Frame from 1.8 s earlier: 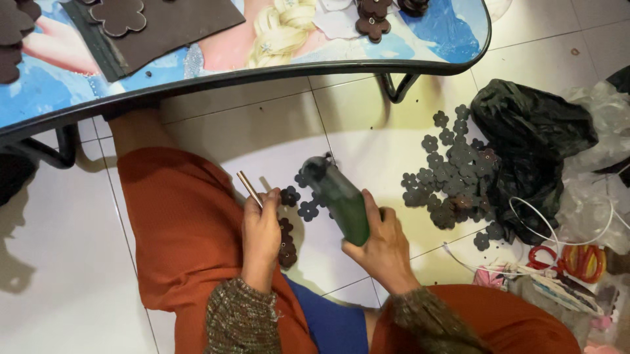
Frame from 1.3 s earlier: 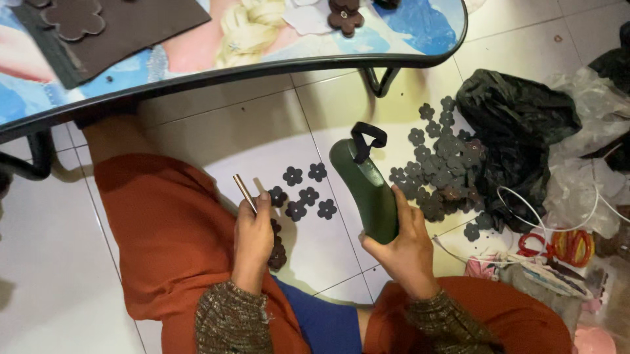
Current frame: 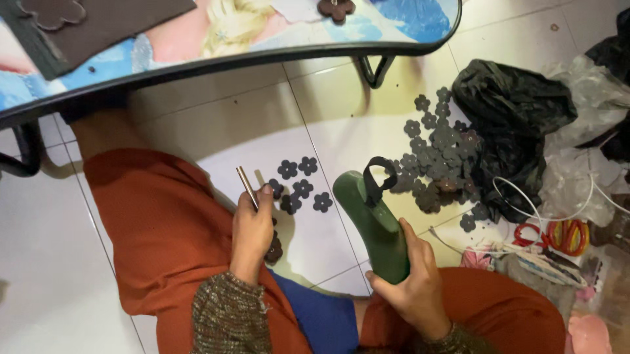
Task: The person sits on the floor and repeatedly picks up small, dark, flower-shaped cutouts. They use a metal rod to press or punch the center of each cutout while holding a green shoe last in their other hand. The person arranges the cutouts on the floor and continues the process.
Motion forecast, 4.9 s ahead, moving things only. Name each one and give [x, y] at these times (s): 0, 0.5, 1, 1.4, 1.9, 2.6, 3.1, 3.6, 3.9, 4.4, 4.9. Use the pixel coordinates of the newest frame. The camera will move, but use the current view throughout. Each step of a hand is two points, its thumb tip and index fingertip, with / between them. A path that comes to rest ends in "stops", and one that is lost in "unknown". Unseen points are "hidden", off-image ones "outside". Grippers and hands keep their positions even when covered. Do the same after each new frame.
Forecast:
green shoe last: [373, 224] [358, 232] [346, 220] [295, 208] [385, 190] [397, 210] [386, 203] [389, 198] stops
metal punch rod: [247, 186] [250, 186] [248, 185] [208, 191] [239, 193] [264, 195] [313, 183] [253, 213] [263, 211] [281, 187] [265, 218]
dark flower cutout: hidden hidden hidden hidden hidden hidden hidden hidden [279, 238] [284, 196] [279, 197]
left hand: [267, 188]/[264, 199] [268, 190]/[268, 200] [265, 188]/[266, 197] [234, 185]/[235, 197] [261, 219]/[241, 213] [274, 222]/[263, 216] [296, 188]/[297, 182] [265, 240]/[250, 235] [275, 240]/[259, 234] [280, 205]/[272, 205] [273, 252]/[259, 242]
right hand: [369, 274]/[405, 219] [361, 280]/[387, 223] [347, 270]/[377, 212] [302, 252]/[323, 199] [364, 234]/[408, 197] [388, 253]/[426, 211] [378, 253]/[406, 210] [379, 235]/[379, 222] [380, 235]/[378, 224] [377, 236]/[378, 217] [375, 234]/[376, 216]

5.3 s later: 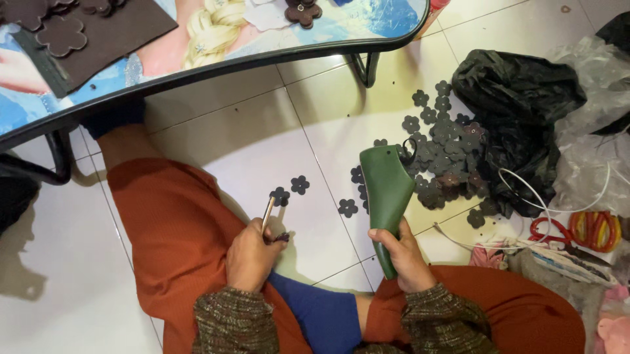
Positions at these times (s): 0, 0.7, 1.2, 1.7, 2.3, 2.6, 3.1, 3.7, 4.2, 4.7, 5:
metal punch rod: [267, 214] [280, 199] [281, 202] [285, 200] [258, 201] [301, 184] [264, 177] [271, 180] [273, 179] stops
dark flower cutout: [282, 238] [293, 230] [301, 225] stops
dark flower cutout: hidden hidden hidden [294, 220] [278, 215] [311, 201] [315, 204] stops
left hand: [282, 243]/[268, 239] [285, 214]/[276, 219] [291, 226]/[280, 224] [299, 228]/[287, 221] [279, 222]/[264, 225] [306, 203]/[301, 202] [278, 185]/[282, 189] [291, 184]/[287, 174] stops

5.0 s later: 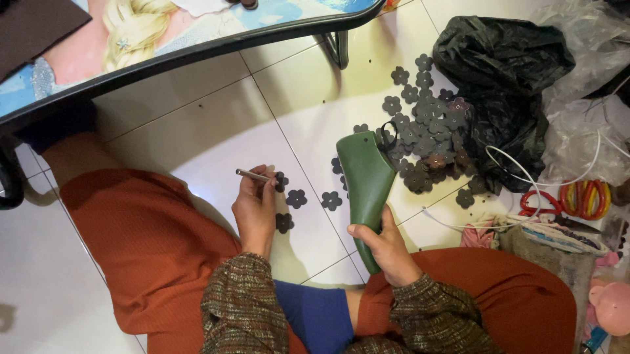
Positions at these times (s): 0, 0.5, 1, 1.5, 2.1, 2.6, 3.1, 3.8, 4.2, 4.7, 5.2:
green shoe last: [365, 179] [355, 186] [313, 203] [311, 201] [363, 179] [357, 178] [355, 179] [402, 212] [340, 214] [359, 189] [353, 187]
metal punch rod: [253, 175] [276, 178] hidden hidden [278, 196] [275, 194] [276, 193] [300, 199] [292, 199] [283, 199] [231, 200]
left hand: [271, 181]/[265, 170] [281, 184]/[278, 174] [280, 189]/[278, 174] [281, 188]/[278, 176] [292, 199]/[290, 190] [291, 200]/[288, 191] [292, 200]/[289, 192] [300, 202]/[299, 194] [296, 203]/[295, 196] [291, 197]/[289, 188] [252, 196]/[248, 189]
right hand: [352, 227]/[367, 199] [348, 242]/[386, 188] [334, 268]/[355, 206] [328, 265]/[347, 198] [350, 228]/[362, 196] [342, 231]/[364, 193] [341, 232]/[363, 192] [349, 280]/[360, 254] [339, 280]/[367, 216] [345, 249]/[360, 209] [341, 235]/[353, 209]

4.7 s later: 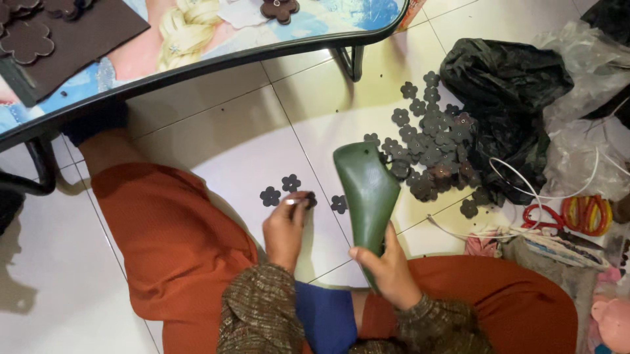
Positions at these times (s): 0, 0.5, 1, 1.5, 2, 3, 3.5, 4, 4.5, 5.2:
green shoe last: [367, 195] [361, 193] [360, 194] [358, 194] [357, 212] [349, 192] [352, 192] [350, 191] stops
metal punch rod: [294, 202] [245, 201] [244, 200] [255, 197] [269, 193] [253, 202] [277, 216] [259, 200] [263, 201] [272, 199]
dark flower cutout: [295, 223] [295, 223] [295, 223] [295, 223] [295, 223] [295, 223] [294, 221] [291, 202] stops
left hand: [302, 200]/[300, 192] [264, 198]/[261, 192] [263, 198]/[260, 192] [266, 198]/[265, 192] [274, 195]/[270, 191] [267, 202]/[264, 197] [294, 225]/[289, 225] [284, 200]/[281, 196] stops
right hand: [353, 250]/[368, 214] [348, 239]/[360, 215] [347, 239]/[360, 212] [342, 240]/[361, 211] [334, 281]/[348, 242] [341, 250]/[355, 212] [343, 237]/[352, 209] [337, 240]/[350, 209] stops

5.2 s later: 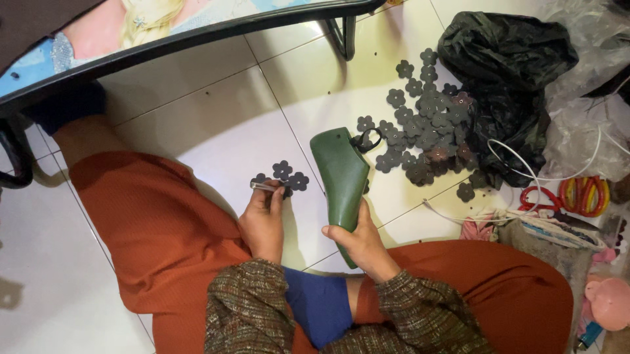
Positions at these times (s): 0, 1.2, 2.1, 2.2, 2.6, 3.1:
green shoe last: [340, 177] [332, 217] [320, 213] [319, 218] [296, 201] [329, 188]
metal punch rod: [263, 186] [282, 185] [216, 194] [217, 193] [220, 190] [225, 184]
left hand: [279, 189]/[274, 184] [283, 190]/[279, 185] [238, 185]/[237, 186] [238, 185]/[237, 185] [240, 184]/[238, 184] [244, 185]/[241, 182]
right hand: [328, 229]/[346, 195] [327, 268]/[334, 215] [335, 262]/[349, 200] [339, 263]/[346, 201] [315, 251]/[327, 191] [334, 237]/[360, 178]

